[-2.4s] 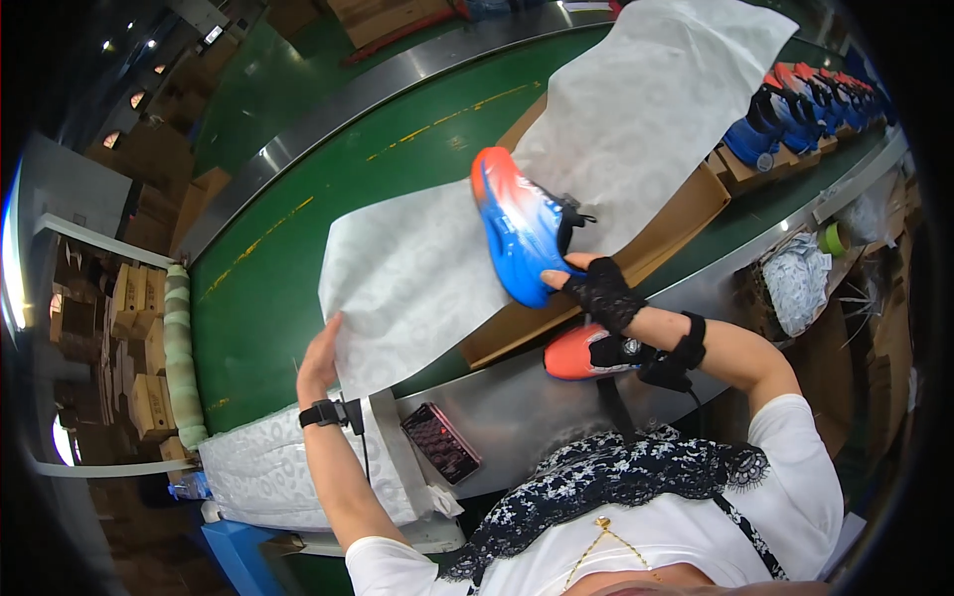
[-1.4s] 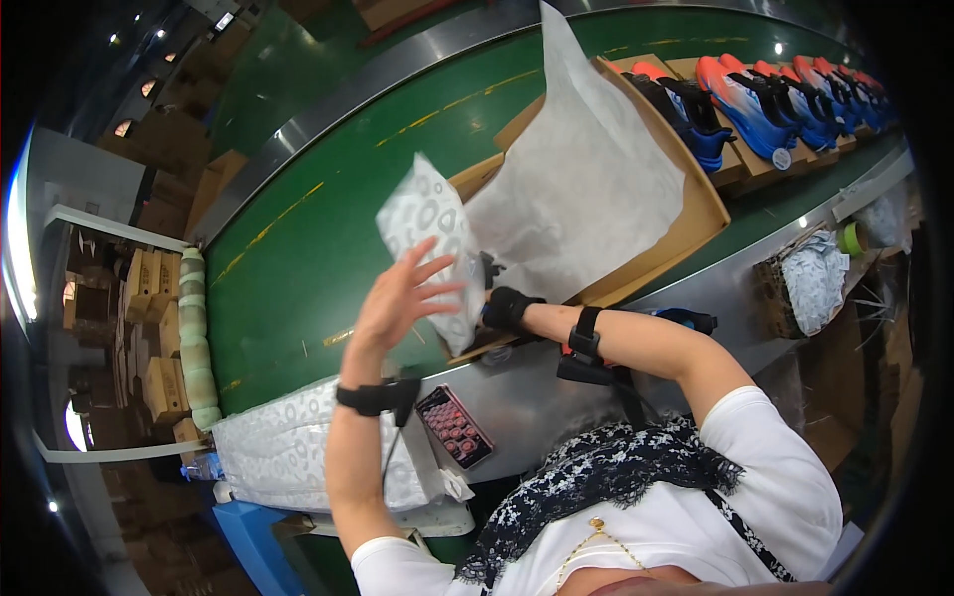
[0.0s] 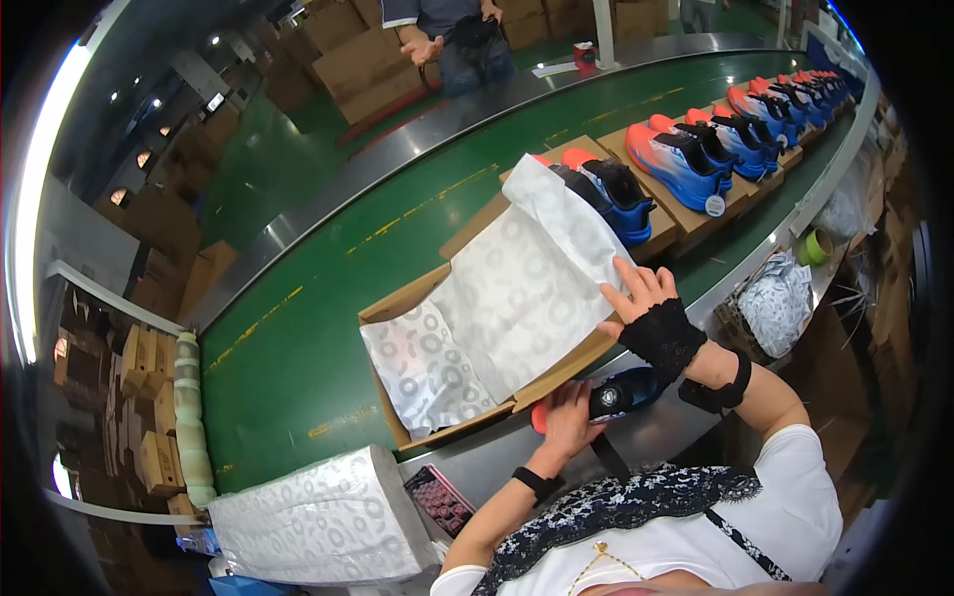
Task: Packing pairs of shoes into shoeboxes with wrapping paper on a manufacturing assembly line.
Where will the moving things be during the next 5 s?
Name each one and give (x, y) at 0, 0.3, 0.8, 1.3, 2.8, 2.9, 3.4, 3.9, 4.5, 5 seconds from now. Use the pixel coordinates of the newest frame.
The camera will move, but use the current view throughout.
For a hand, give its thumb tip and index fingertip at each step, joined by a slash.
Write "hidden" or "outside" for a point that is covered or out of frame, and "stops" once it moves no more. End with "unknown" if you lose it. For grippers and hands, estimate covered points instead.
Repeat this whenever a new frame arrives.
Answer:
brown cardboard shoebox: (484, 358) (484, 358) (483, 332) (457, 333) (329, 582) (335, 590) outside hidden hidden hidden
blue and orange sneaker: (602, 399) (522, 415) (472, 339) hidden hidden hidden hidden hidden hidden hidden
blue and orange sneaker: (578, 191) (578, 191) (578, 191) (578, 191) (537, 211) (528, 250) (552, 392) (586, 450) stops
blue and orange sneaker: (611, 194) (611, 194) (611, 194) (611, 194) (585, 187) (575, 207) (599, 319) (614, 401) (594, 399) (594, 399)
brown cardboard shoebox: (619, 223) (619, 223) (619, 223) (619, 223) (619, 223) (619, 223) (619, 223) (619, 223) (577, 238) (538, 279)
left hand: (604, 420)/(590, 379) (495, 438)/(482, 417) (470, 338)/(486, 346) (392, 373)/(409, 368) (317, 588)/(313, 574) (306, 576)/(305, 566) (537, 315)/(524, 307) (574, 396)/(567, 384) (533, 352)/(488, 319) (514, 407)/(485, 377)
right hand: (611, 327)/(610, 288) (665, 294)/(669, 273) (541, 389)/(550, 362) (525, 363)/(496, 355) (553, 234)/(569, 223) (552, 260)/(567, 244) (585, 403)/(596, 374) (587, 416)/(585, 393) (544, 326)/(537, 272) (594, 291)/(602, 262)

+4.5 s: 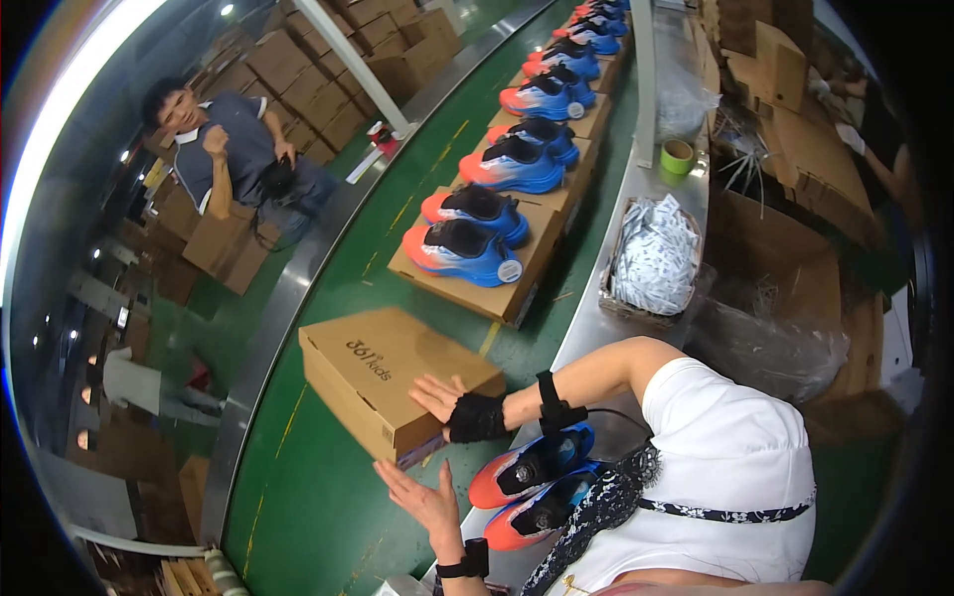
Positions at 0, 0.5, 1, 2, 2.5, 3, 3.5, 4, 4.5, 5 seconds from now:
brown cardboard shoebox: (400, 380) (383, 438) (406, 425) (383, 466) stops
small white desiccant packet: hidden hidden hidden (428, 449) (398, 513) (398, 513) (398, 513) (398, 513) hidden hidden
white wrapping paper sheet: hidden hidden hidden outside outside (313, 569) (349, 394) (344, 418) (386, 419) (383, 383)
left hand: (444, 465)/(389, 464) (467, 505)/(429, 495) (464, 490)/(457, 497) outside outside (312, 491)/(316, 483) (428, 506)/(369, 488) (310, 549)/(303, 542) (368, 522)/(348, 526) (368, 525)/(375, 521)
right hand: (449, 432)/(414, 395) (462, 391)/(458, 358) (628, 279)/(627, 275) (432, 415)/(418, 390) (478, 466)/(478, 462) (378, 534)/(348, 492) (422, 258)/(432, 234) (433, 224)/(458, 218) (498, 212)/(517, 220) (593, 466)/(595, 445)

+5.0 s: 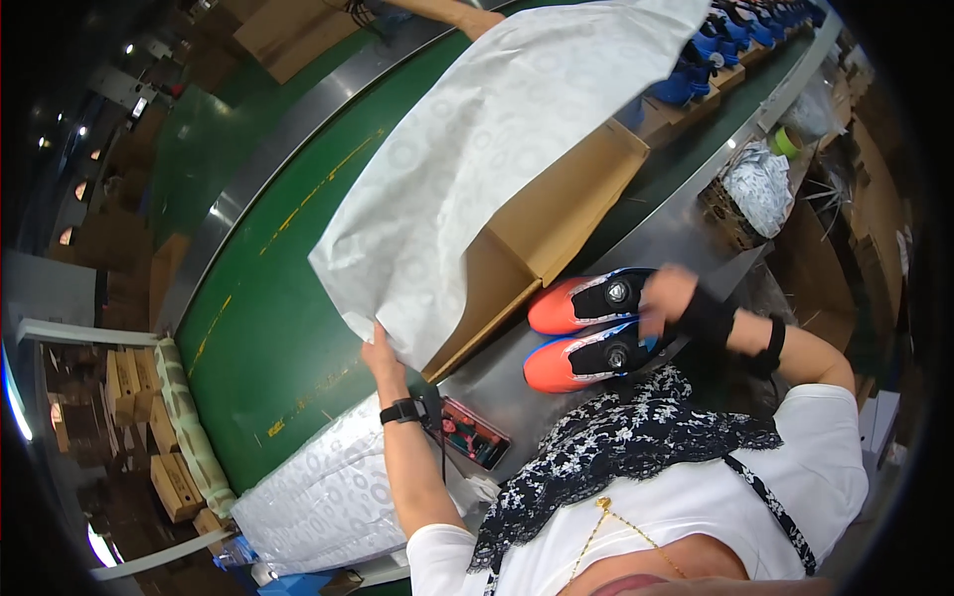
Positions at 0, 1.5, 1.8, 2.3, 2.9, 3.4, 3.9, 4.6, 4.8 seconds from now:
blue and orange sneaker: (593, 301) (593, 301) (593, 301) (586, 302) (394, 272) (447, 243) hidden hidden hidden
brown cardboard shoebox: (514, 261) (514, 261) (514, 261) (514, 261) (464, 235) (435, 227) (423, 275) (345, 331) (272, 463)
white wrapping paper sheet: (484, 156) (444, 220) (486, 193) (475, 195) (475, 195) (475, 195) hidden hidden hidden
left hand: (375, 324)/(381, 324) (471, 288)/(450, 257) (476, 316)/(446, 281) (515, 323)/(472, 264) (400, 284)/(403, 278) (423, 275)/(437, 276) (381, 333)/(397, 331) (313, 429)/(325, 390) (315, 518)/(316, 480)
right hand: (661, 327)/(669, 306) (484, 231)/(494, 217) (566, 242)/(560, 208) (638, 310)/(605, 272) (558, 335)/(537, 308) (529, 268)/(525, 227) (521, 286)/(487, 278) (554, 192)/(538, 152) (566, 177)/(557, 136)

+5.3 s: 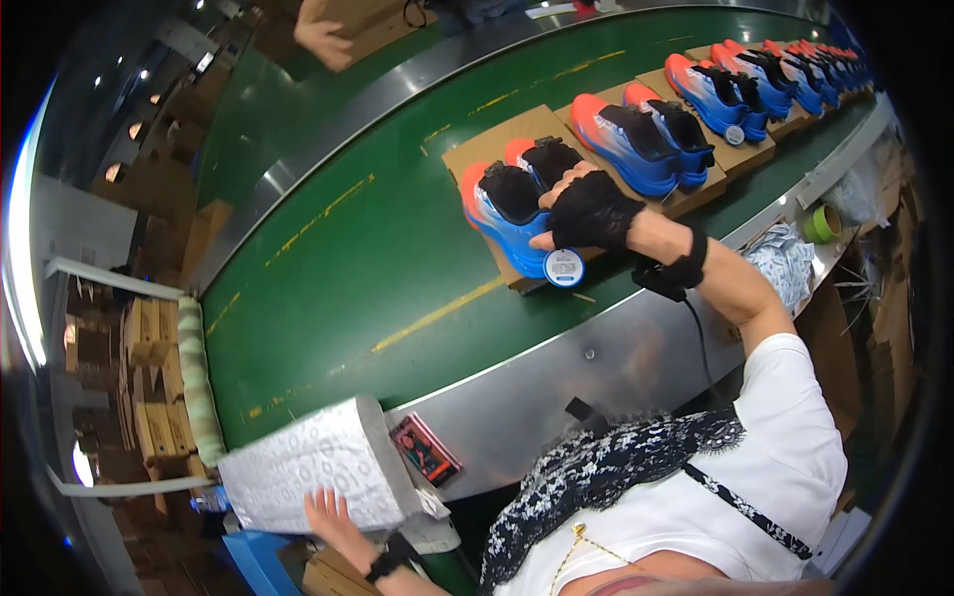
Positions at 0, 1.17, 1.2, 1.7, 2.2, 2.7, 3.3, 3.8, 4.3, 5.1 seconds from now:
blue and orange sneaker: (510, 216) (563, 422) stops
blue and orange sneaker: (549, 167) (546, 371) stops
brown cardboard shoebox: (514, 186) (525, 197) (529, 196) (477, 244) (502, 225) (504, 237) stops
white wrapping paper sheet: hidden hidden hidden hidden (307, 472) (300, 482) (339, 455) (292, 451) (321, 345) (451, 245)
left hand: (304, 502)/(306, 493) (551, 377)/(543, 357) (553, 373)/(543, 353) (494, 339)/(469, 318) (505, 336)/(497, 328) (349, 413)/(352, 407) (338, 459)/(330, 458) (279, 492)/(271, 485) (423, 225)/(397, 202) (351, 340)/(324, 351)
right hand: (542, 244)/(556, 214) (531, 293)/(526, 277) (532, 279)/(524, 261) (543, 293)/(561, 229) (748, 266)/(750, 260) (777, 249)/(774, 246) (776, 242)/(780, 241) (753, 172)/(750, 165) (478, 221)/(481, 175) (731, 67)/(783, 50)

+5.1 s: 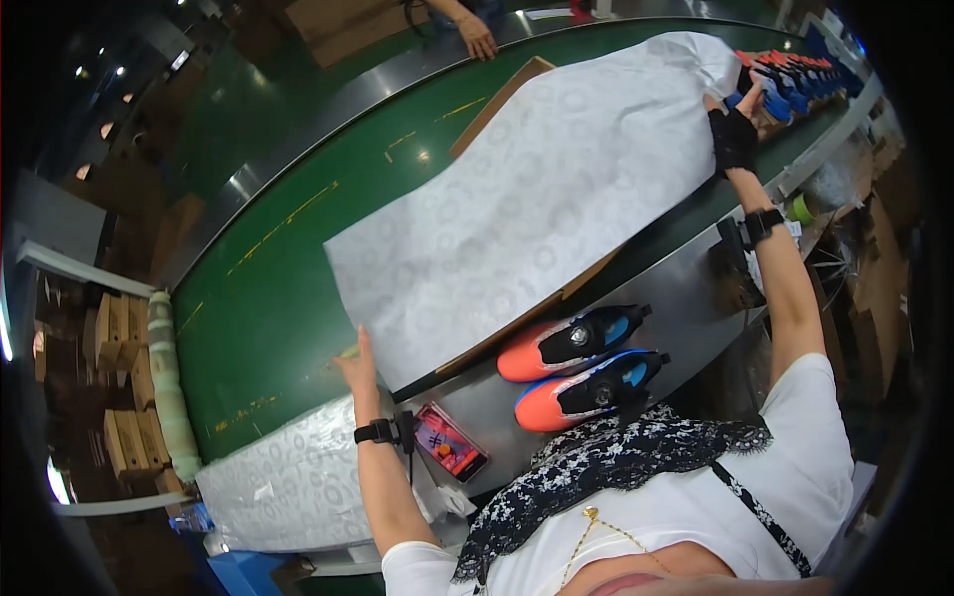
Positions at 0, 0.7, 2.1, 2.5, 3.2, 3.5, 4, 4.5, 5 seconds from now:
blue and orange sneaker: (590, 390) (589, 394) (467, 337) hidden hidden hidden hidden hidden hidden
blue and orange sneaker: (572, 343) (572, 343) (572, 343) (572, 343) (493, 339) (420, 263) (466, 245) hidden hidden
brown cardboard shoebox: (537, 283) (537, 283) (537, 283) (537, 283) (537, 283) (487, 249) (489, 236) (430, 286) (390, 308)
white wrapping paper sheet: (529, 201) (495, 170) (463, 230) (505, 222) (495, 205) (495, 205) (495, 205) hidden hidden
left hand: (361, 334)/(328, 348) (365, 339)/(367, 347) (448, 299)/(429, 275) (499, 302)/(467, 277) (499, 365)/(462, 320) (421, 281)/(418, 277) (463, 269)/(477, 278) (394, 329)/(399, 330) (324, 383)/(344, 360)
right hand: (712, 90)/(753, 75) (644, 409)/(639, 391) (504, 264)/(503, 237) (596, 272)/(593, 247) (536, 336)/(497, 304) (539, 332)/(526, 317) (542, 278)/(545, 268) (528, 307)/(500, 296) (559, 239)/(544, 195)

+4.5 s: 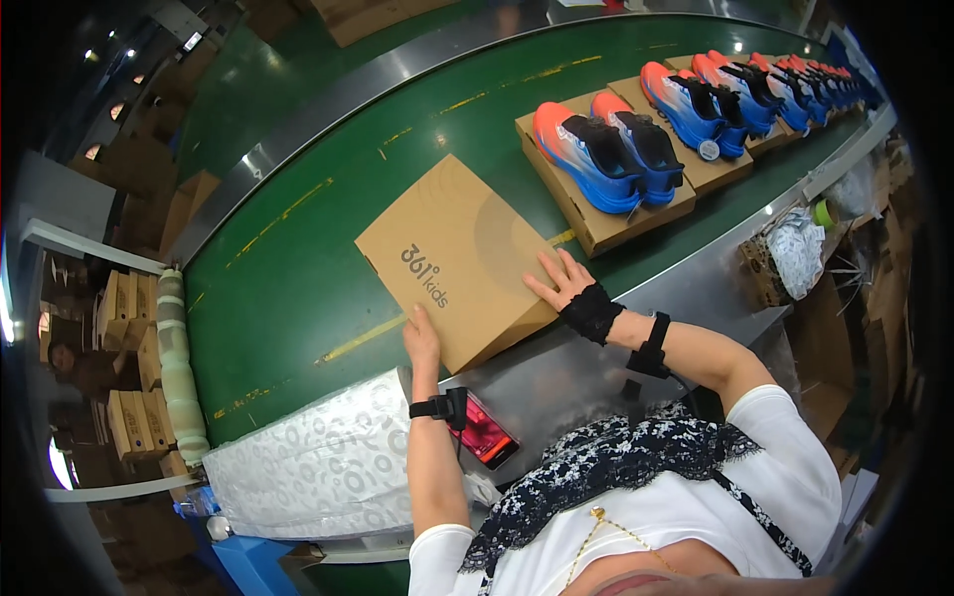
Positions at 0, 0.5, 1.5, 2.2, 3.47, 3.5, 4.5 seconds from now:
brown cardboard shoebox: (459, 261) (421, 281) outside hidden hidden hidden hidden
blue and orange sneaker: (586, 156) (586, 156) (592, 312) (621, 391) stops
blue and orange sneaker: (638, 146) (638, 146) (622, 236) (629, 346) (625, 333) stops
brown cardboard shoebox: (608, 186) (608, 186) (608, 186) (611, 169) (548, 224) (546, 225) (523, 211)
left hand: (416, 305)/(420, 306) (341, 359)/(363, 335) (537, 293)/(523, 265) (625, 361)/(608, 344) (491, 340)/(465, 336) (495, 343)/(468, 340) (420, 344)/(409, 339)
right hand: (557, 289)/(529, 275) (596, 220)/(585, 173) (641, 333)/(645, 292) (581, 258)/(572, 247) (617, 207)/(614, 190) (618, 205)/(615, 189) (617, 248)/(618, 249)

